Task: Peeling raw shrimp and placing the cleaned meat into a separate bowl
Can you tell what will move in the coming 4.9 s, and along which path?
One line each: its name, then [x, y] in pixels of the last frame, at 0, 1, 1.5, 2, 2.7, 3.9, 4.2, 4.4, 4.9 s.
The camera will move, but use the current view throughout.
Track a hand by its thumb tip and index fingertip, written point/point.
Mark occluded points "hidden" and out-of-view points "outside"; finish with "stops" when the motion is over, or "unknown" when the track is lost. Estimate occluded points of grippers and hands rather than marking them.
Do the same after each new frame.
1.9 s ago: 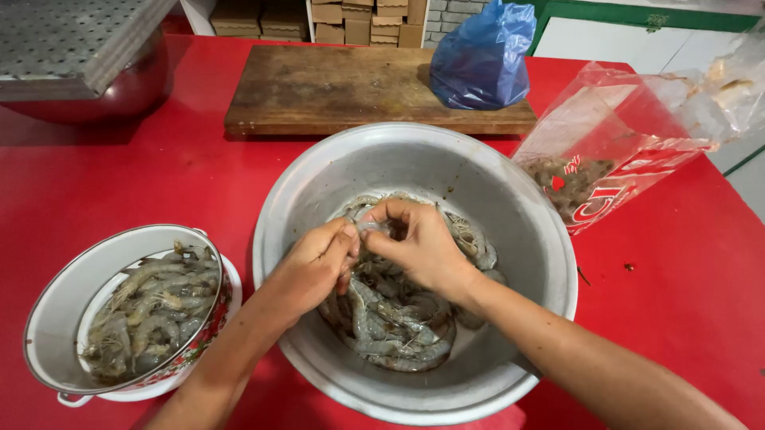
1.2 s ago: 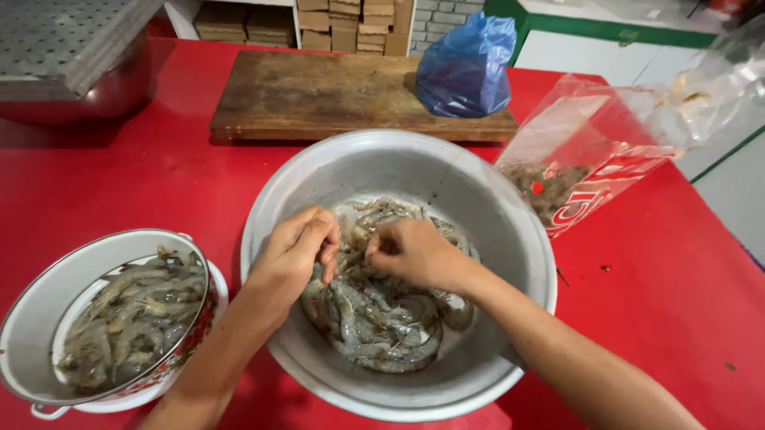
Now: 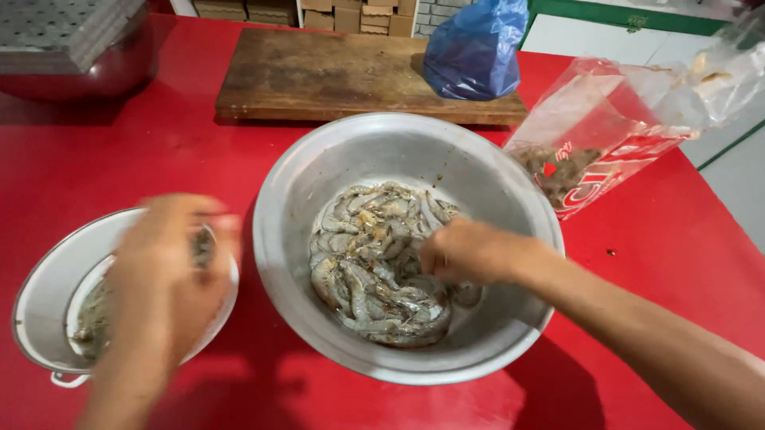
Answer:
raw grey shrimp: hidden [359, 224] [356, 227] [364, 221] [355, 214] [340, 227] [327, 223] [334, 214] [356, 219]
left hand: [224, 221]/[217, 210] [361, 233]/[359, 241] [352, 237]/[354, 232] [337, 240]/[356, 231] [357, 221]/[351, 227] [354, 227]/[356, 225] [338, 219]/[344, 225] [333, 222]/[346, 209] [349, 231]/[350, 246]
right hand: [442, 273]/[433, 281] [387, 205]/[379, 195] [369, 223]/[379, 224] [379, 223]/[370, 217] [376, 215]/[372, 207] [400, 219]/[398, 215] [521, 98]/[525, 87] outside [405, 183]/[390, 166]

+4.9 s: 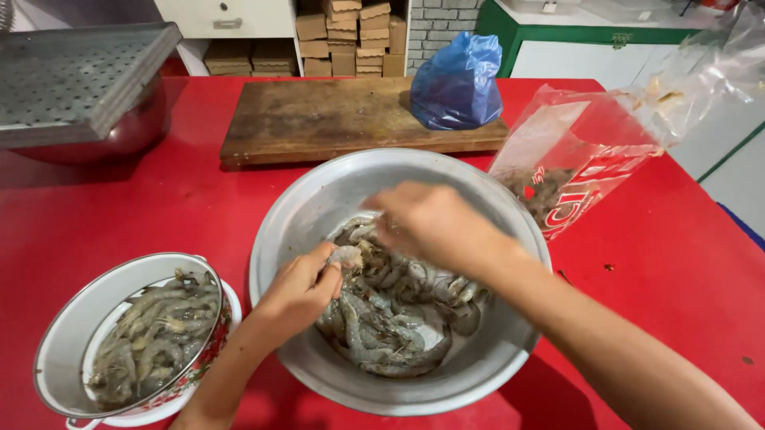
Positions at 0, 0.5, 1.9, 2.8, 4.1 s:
left hand: [337, 268]/[340, 282] [330, 267]/[337, 290] [342, 264]/[348, 274] [330, 261]/[346, 274] [362, 263]/[337, 264]
right hand: [382, 221]/[367, 207] [349, 261]/[343, 255] [354, 260]/[352, 255] [353, 257]/[352, 248] [357, 247]/[351, 233]

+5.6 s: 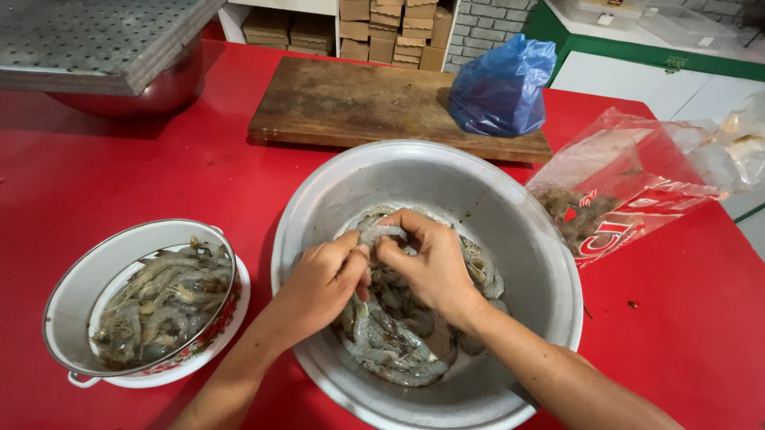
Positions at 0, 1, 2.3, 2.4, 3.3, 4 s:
raw grey shrimp: [378, 234] [364, 249] [366, 251] [372, 247] [378, 256] [373, 261]
left hand: [370, 257]/[368, 271] [368, 257]/[361, 283] [368, 260]/[371, 277] [366, 257]/[373, 277] [371, 276]/[364, 273] [374, 259]/[360, 295]
right hand: [380, 241]/[374, 233] [367, 256]/[364, 242] [381, 255]/[372, 247] [389, 244]/[369, 226] [378, 261]/[382, 254] [381, 266]/[391, 265]

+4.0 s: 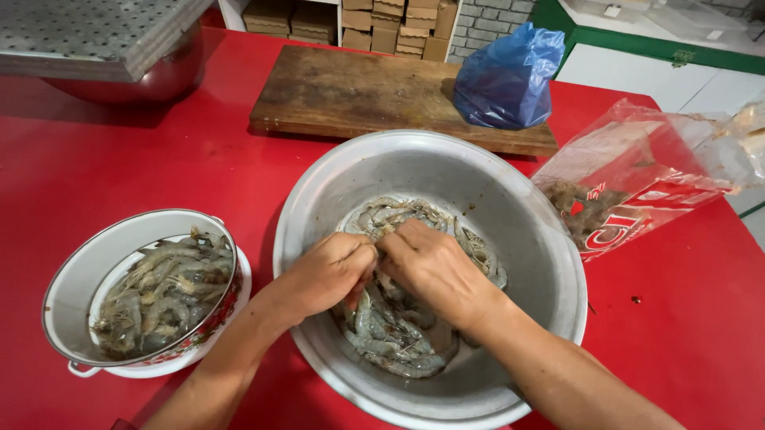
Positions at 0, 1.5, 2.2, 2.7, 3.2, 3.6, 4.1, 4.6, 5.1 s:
raw grey shrimp: [375, 253] [368, 242] [380, 244] [381, 227] [389, 223] [375, 219] [371, 240] stops
left hand: [376, 251]/[362, 287] [359, 241]/[357, 269] [362, 237]/[366, 262] [365, 230]/[370, 259] [360, 238]/[364, 264] [342, 230]/[348, 252] [365, 247]/[363, 266] [359, 239]/[360, 260] [349, 236]/[357, 255]
right hand: [384, 258]/[394, 257] [372, 249]/[374, 236] [383, 237]/[374, 236] [374, 235]/[374, 219] [392, 229]/[383, 220] [385, 240]/[384, 231] [378, 239]/[377, 230] [382, 240]/[390, 241] [388, 224]/[375, 236]

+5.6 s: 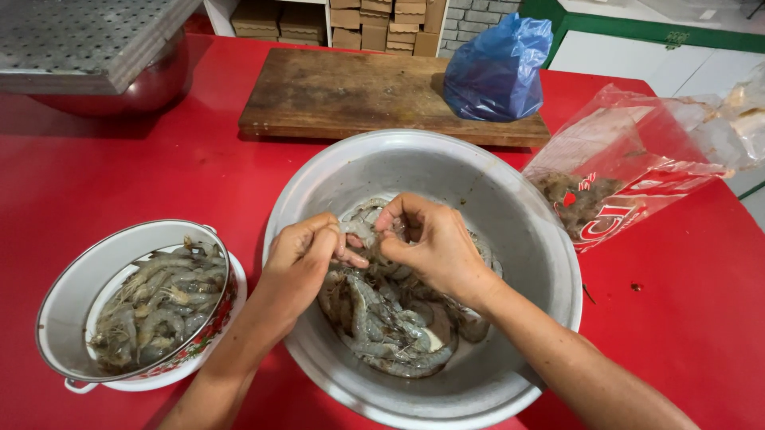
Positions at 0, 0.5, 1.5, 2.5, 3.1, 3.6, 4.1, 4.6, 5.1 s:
raw grey shrimp: [361, 233] [346, 222] [363, 240] [363, 245] [357, 247] [369, 226] [374, 224] [352, 240] [348, 263]
left hand: [339, 237]/[343, 256] [320, 227]/[329, 244] [352, 250]/[357, 274] [345, 245]/[342, 264] [337, 238]/[336, 256] [348, 238]/[357, 255] [349, 236]/[357, 253] [338, 238]/[345, 261] [349, 244]/[337, 277]
right hand: [380, 241]/[383, 231] [390, 229]/[383, 225] [384, 228]/[387, 226] [375, 237]/[377, 239] [363, 246]/[363, 248] [370, 232]/[365, 232] [378, 234]/[378, 230] [383, 219]/[389, 241] [354, 255]/[353, 245]

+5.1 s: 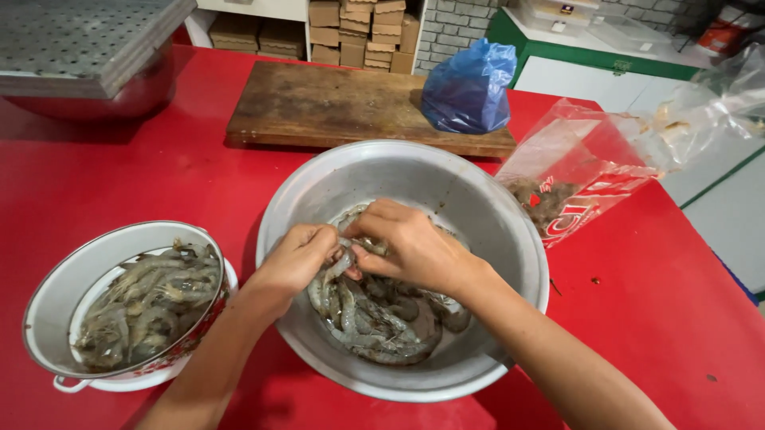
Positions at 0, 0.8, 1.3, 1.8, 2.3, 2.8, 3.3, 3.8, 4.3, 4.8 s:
raw grey shrimp: [343, 256] [352, 246] [350, 222] [154, 206] hidden hidden hidden hidden hidden hidden
raw grey shrimp: hidden hidden hidden hidden hidden hidden [337, 257] [353, 240] [357, 238] [359, 241]
left hand: [344, 238]/[333, 268] [340, 249]/[354, 261] [335, 226]/[351, 240] [123, 202]/[138, 218] [162, 247]/[149, 237] [325, 240]/[331, 239] [324, 252]/[326, 254] [356, 259]/[357, 249] [348, 254]/[349, 246] [346, 249]/[352, 239]
right hand: [349, 248]/[348, 239] [355, 238]/[363, 242] [465, 153]/[453, 150] [639, 126]/[631, 121] [440, 193]/[431, 182] [330, 264]/[340, 255] [333, 272]/[339, 260] [369, 235]/[361, 230] [369, 243]/[368, 232] [378, 236]/[379, 243]

